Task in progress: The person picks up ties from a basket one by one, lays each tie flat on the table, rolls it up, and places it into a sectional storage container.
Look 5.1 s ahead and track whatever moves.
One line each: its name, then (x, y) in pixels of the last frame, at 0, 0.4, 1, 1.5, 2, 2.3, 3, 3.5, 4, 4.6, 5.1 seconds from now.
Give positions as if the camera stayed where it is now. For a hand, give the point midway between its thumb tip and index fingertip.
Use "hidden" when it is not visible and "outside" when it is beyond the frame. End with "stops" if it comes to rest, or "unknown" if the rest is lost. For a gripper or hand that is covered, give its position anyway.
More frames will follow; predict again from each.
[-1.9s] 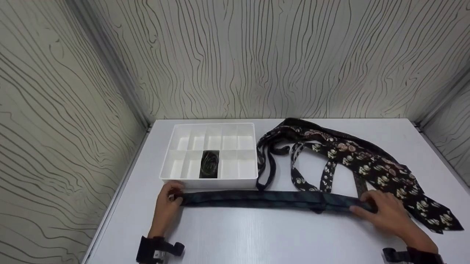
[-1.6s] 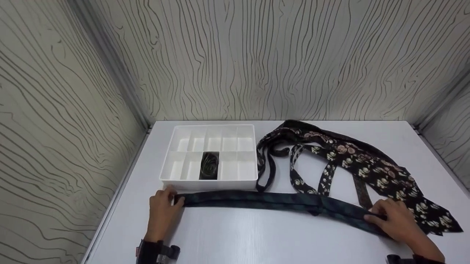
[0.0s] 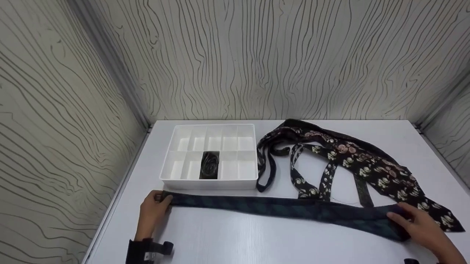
navy and green plaid tie: (286, 208) (286, 208) (287, 208) (287, 208) (287, 209) (287, 209) (296, 208) (292, 210) stops
left hand: (173, 202) (171, 203) (171, 202) (171, 204) (185, 203) (185, 203) (199, 203) (214, 203) (212, 207) (217, 213) (226, 217)
right hand: (395, 214) (391, 210) (394, 215) (391, 218) (357, 208) (318, 216) (260, 222) (232, 219) (227, 213) (223, 213) (228, 215)

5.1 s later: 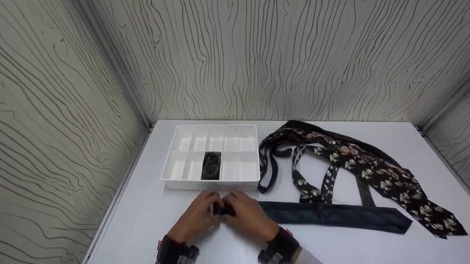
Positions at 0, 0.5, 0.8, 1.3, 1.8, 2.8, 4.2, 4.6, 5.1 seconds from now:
navy and green plaid tie: (294, 213) (293, 215) (293, 217) (293, 217) (294, 217) (295, 218) (298, 219) stops
left hand: (227, 218) (230, 219) (232, 222) (232, 218) (235, 219) (244, 224) (254, 225) (254, 226) (257, 228)
right hand: (229, 216) (236, 218) (237, 220) (241, 219) (241, 216) (246, 223) (254, 222) (254, 223) (256, 226)

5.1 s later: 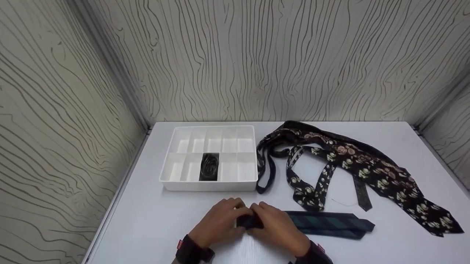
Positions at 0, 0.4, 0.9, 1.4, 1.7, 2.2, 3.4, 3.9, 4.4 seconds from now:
navy and green plaid tie: (297, 220) (297, 221) (296, 220) (295, 220) (251, 222) (254, 223) (259, 223) stops
left hand: (254, 228) (256, 229) (258, 228) (260, 229) (260, 230) (262, 229) (267, 229) stops
right hand: (254, 226) (257, 226) (258, 226) (260, 229) (260, 230) (262, 229) (264, 230) (266, 232) (270, 233)

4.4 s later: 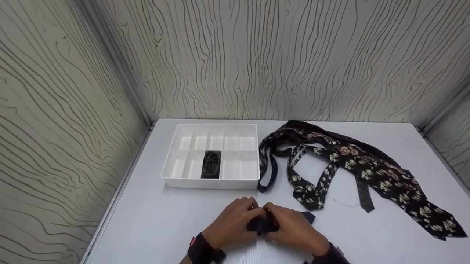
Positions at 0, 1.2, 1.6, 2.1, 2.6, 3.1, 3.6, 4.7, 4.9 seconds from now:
navy and green plaid tie: (261, 223) (265, 223) (265, 224) (263, 220) (259, 207) (257, 204) (247, 193) (230, 157) (232, 157)
left hand: (269, 230) (274, 230) (276, 231) (268, 212) (266, 205) (267, 204) (257, 198) (235, 164) (237, 165)
right hand: (270, 231) (273, 230) (274, 231) (276, 227) (273, 210) (271, 206) (270, 192) (262, 176) (262, 176)

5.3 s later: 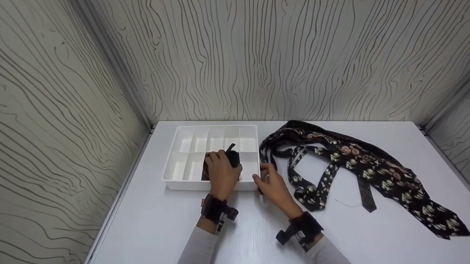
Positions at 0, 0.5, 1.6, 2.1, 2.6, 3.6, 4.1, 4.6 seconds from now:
black tie with cream flowers: (352, 164) (352, 164) (350, 166) (344, 171) (330, 189) (289, 203) (292, 207) (291, 207)
left hand: (238, 166) (238, 170) (278, 198) (269, 206) (234, 206) (191, 201) (179, 198) (178, 201)
right hand: (262, 177) (262, 177) (298, 192) (312, 189) (356, 193) (388, 216) (405, 209) (395, 207)

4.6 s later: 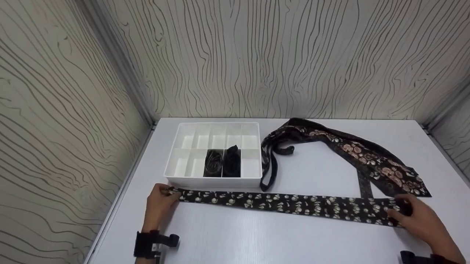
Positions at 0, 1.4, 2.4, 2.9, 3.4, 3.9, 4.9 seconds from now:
black tie with cream flowers: (292, 204) (287, 205) (301, 206) (302, 206) stops
left hand: (180, 197) (208, 195) (222, 209) (225, 205) (230, 209) (238, 213) (241, 214)
right hand: (396, 205) (300, 215) (245, 221) (235, 222) (237, 215) (240, 210) (257, 212)

